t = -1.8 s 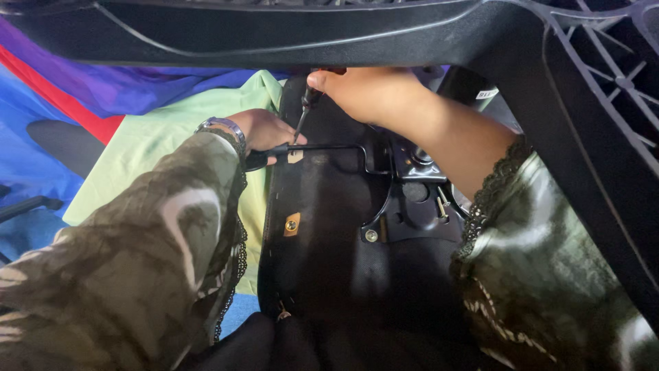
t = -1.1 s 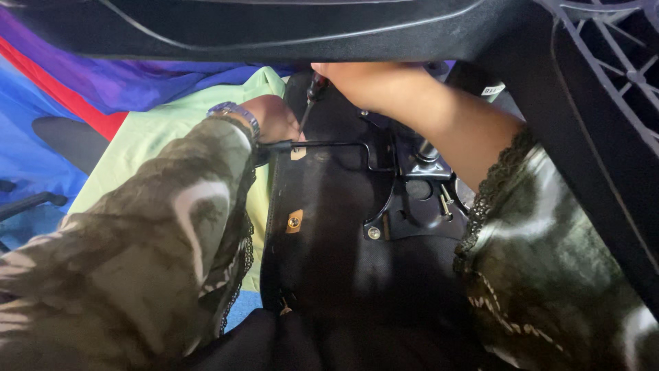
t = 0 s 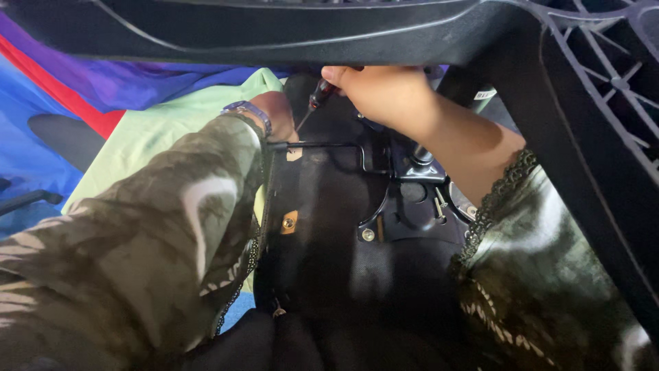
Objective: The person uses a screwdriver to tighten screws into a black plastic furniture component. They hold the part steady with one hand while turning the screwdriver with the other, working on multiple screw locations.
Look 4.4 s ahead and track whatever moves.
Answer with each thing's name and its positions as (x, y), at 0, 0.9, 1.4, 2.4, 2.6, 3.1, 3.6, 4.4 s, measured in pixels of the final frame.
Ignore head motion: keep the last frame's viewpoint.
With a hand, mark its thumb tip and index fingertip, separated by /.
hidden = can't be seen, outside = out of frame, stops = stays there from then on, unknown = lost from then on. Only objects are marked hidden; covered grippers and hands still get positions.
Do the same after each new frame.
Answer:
red and black screwdriver: (318, 97) (321, 101) (322, 97) (329, 108) (333, 108) (329, 96) (323, 98) (319, 100)
left hand: (295, 139)/(283, 134) (298, 139)/(289, 132) (301, 148)/(279, 129) (300, 150)/(279, 136) (301, 148)/(278, 138) (304, 146)/(279, 142) (301, 143)/(281, 145) (293, 143)/(300, 151)
right hand: (328, 73)/(336, 91) (329, 76)/(332, 86) (331, 72)/(336, 80) (337, 87)/(344, 89) (339, 86)/(344, 74) (335, 67)/(342, 75) (334, 69)/(340, 78) (324, 75)/(332, 81)

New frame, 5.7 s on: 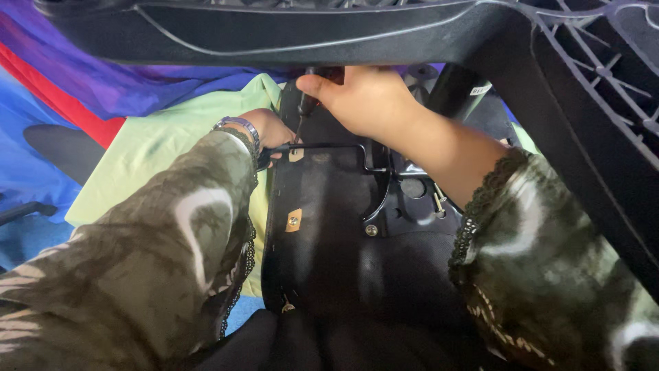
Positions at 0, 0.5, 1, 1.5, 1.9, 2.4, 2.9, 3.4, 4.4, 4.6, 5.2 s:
left hand: (299, 151)/(286, 156) (294, 147)/(287, 156) (296, 138)/(289, 149) (293, 136)/(302, 136) (292, 140)/(282, 151) (297, 149)/(295, 160) (295, 143)/(291, 157) (299, 150)/(284, 150) (300, 152)/(281, 159) (303, 142)/(286, 151) (304, 135)/(288, 144)
right hand: (304, 82)/(332, 69) (291, 74)/(304, 54) (308, 84)/(315, 76) (296, 87)/(337, 66) (303, 76)/(326, 53) (310, 88)/(311, 69) (307, 66)/(314, 70) (300, 70)/(319, 70) (297, 81)/(322, 69) (309, 73)/(326, 69) (296, 58)/(314, 51)

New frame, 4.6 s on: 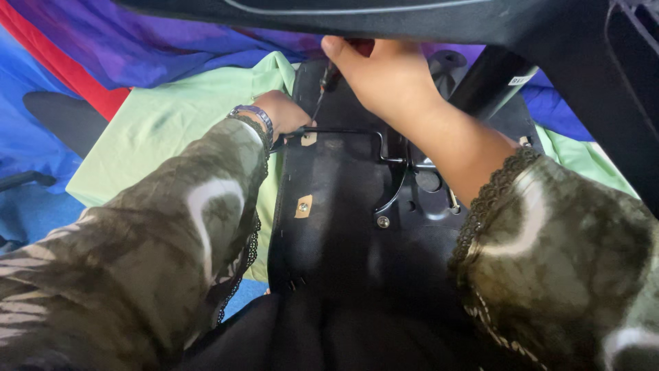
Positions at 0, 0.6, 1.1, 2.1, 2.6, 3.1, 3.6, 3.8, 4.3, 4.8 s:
red and black screwdriver: (329, 78) (321, 76) (324, 75) (323, 76) (327, 78) (332, 82) (324, 85) (324, 82) (318, 84) (320, 86)
black star-shaped chair base: (608, 12) (608, 12) (608, 12) (608, 12) (608, 12) (608, 12) (569, 32) (564, 32) (541, 20) (522, 6)
left hand: (313, 125)/(294, 133) (314, 118)/(296, 126) (297, 113)/(292, 129) (299, 111)/(303, 119) (305, 110)/(299, 112) (310, 83)/(302, 50) (297, 6)/outside outside/(303, 14) outside/(298, 3) (301, 140)/(296, 145)
right hand: (332, 49)/(349, 47) (321, 31)/(338, 27) (324, 37)/(345, 30) (320, 42)/(325, 27) (325, 43)/(345, 39) (338, 62)/(341, 59) (328, 56)/(336, 49) (325, 55)/(336, 48) (323, 58)/(333, 32) (326, 70)/(331, 33)

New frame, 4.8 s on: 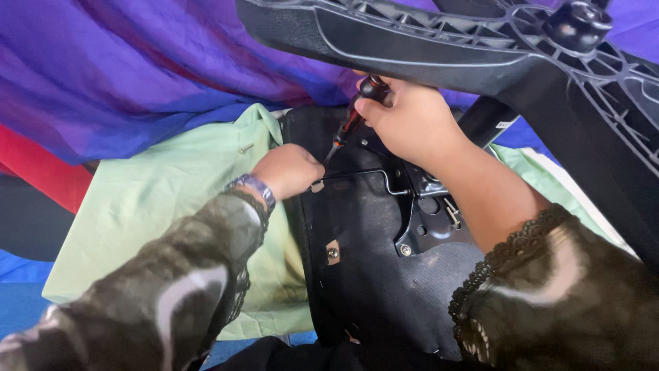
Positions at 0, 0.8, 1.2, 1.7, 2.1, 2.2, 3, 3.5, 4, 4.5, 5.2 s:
red and black screwdriver: (350, 121) (344, 120) (346, 127) (346, 136) (347, 135) (346, 136) (342, 130) (342, 125) (347, 121) (349, 123) (346, 136)
left hand: (319, 170)/(311, 175) (334, 167)/(317, 182) (332, 167)/(320, 183) (330, 165)/(321, 185) (321, 165)/(321, 180) (321, 164)/(321, 179) (324, 159)/(316, 175) stops
right hand: (356, 105)/(356, 71) (353, 100)/(355, 69) (347, 104)/(355, 89) (340, 109)/(355, 80) (342, 116)/(359, 95) (343, 113)/(358, 87) (341, 124)/(352, 79) (334, 115)/(343, 78) (354, 112)/(359, 75) (355, 110)/(360, 74) (343, 118)/(353, 107)

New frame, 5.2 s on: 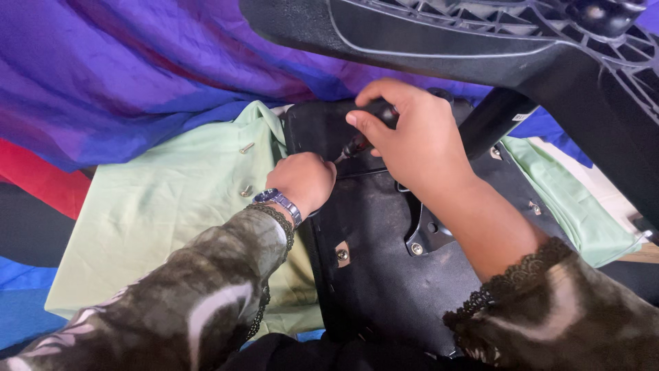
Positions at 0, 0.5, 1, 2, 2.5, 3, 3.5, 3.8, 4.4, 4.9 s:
left hand: (328, 162)/(319, 174) (315, 169)/(307, 167) (318, 167)/(312, 173) (319, 169)/(316, 172) (318, 163)/(317, 170) (318, 173)/(315, 174) (322, 173)/(325, 168) (319, 173)/(319, 171) (319, 169)/(318, 173) (316, 171)/(312, 175)
right hand: (355, 123)/(366, 112) (360, 131)/(376, 114) (353, 139)/(355, 118) (349, 137)/(360, 104) (348, 138)/(361, 130) (346, 132)/(378, 120) (349, 130)/(367, 119) (352, 123)/(340, 89) (341, 113)/(345, 93) (354, 129)/(350, 95)

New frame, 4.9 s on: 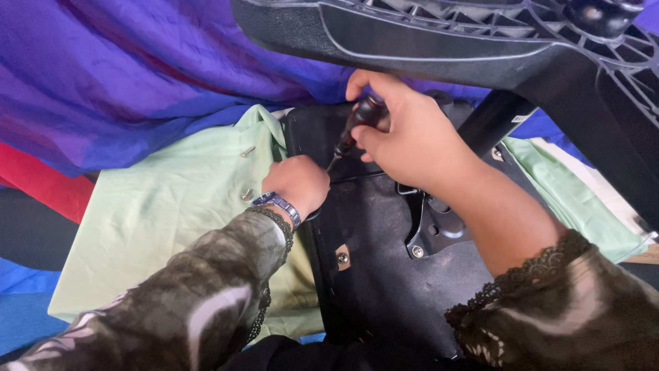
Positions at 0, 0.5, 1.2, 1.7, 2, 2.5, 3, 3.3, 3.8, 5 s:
red and black screwdriver: (350, 134) (344, 137) (346, 133) (342, 135) (346, 138) (355, 147) (348, 149) (347, 142) (346, 144) (337, 138)
right hand: (351, 131)/(346, 98) (340, 122)/(330, 89) (344, 135)/(340, 81) (337, 115)/(340, 69) (339, 121)/(345, 74) (348, 122)/(364, 127) (340, 152)/(361, 138) (348, 134)/(347, 112) (332, 115)/(355, 92) (331, 116)/(336, 80)

